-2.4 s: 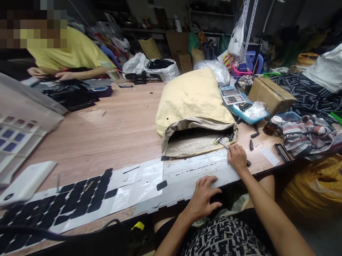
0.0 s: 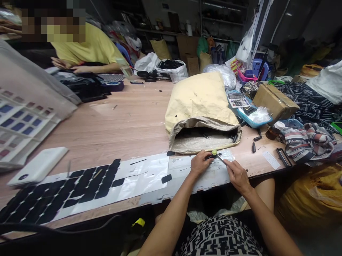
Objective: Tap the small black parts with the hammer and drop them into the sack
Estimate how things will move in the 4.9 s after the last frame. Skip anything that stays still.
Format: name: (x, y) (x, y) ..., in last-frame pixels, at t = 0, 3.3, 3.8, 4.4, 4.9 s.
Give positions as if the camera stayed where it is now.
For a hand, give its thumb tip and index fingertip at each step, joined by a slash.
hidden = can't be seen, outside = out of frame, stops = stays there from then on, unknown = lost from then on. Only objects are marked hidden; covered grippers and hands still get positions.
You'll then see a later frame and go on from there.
small hammer with black handle: (229, 166) (230, 154) (232, 155) (234, 156) (235, 152)
right hand: (229, 167)/(224, 160) (229, 153)/(227, 150) (228, 153)/(228, 153) (237, 154)/(236, 150) (265, 165)/(270, 163)

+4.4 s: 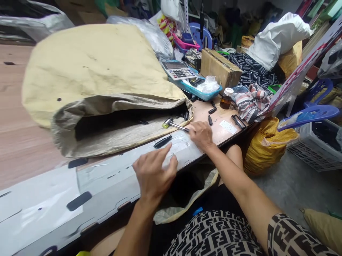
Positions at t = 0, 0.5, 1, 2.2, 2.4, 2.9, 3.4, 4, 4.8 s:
white paper card with writing: (228, 127) (225, 126) (151, 129) (145, 121) stops
left hand: (173, 158)/(172, 148) (159, 149)/(159, 142) (140, 126)/(148, 126) (138, 128)/(140, 124) (139, 129)/(139, 122) (141, 129)/(138, 123) (141, 128)/(140, 123) (139, 129)/(137, 122) (139, 128)/(137, 121)
right hand: (194, 128)/(193, 125) (226, 131)/(231, 128) (157, 134)/(152, 126) (157, 116)/(158, 120) (158, 115)/(160, 121) stops

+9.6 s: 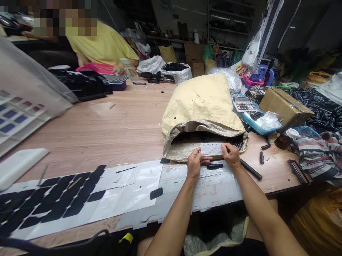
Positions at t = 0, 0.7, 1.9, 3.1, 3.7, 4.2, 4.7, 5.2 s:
left hand: (204, 153)/(205, 148) (206, 153)/(205, 148) (211, 152)/(207, 149) (210, 152)/(207, 149) (209, 152)/(207, 149) (209, 153)/(207, 149) (208, 154)/(207, 148) (204, 156)/(207, 147)

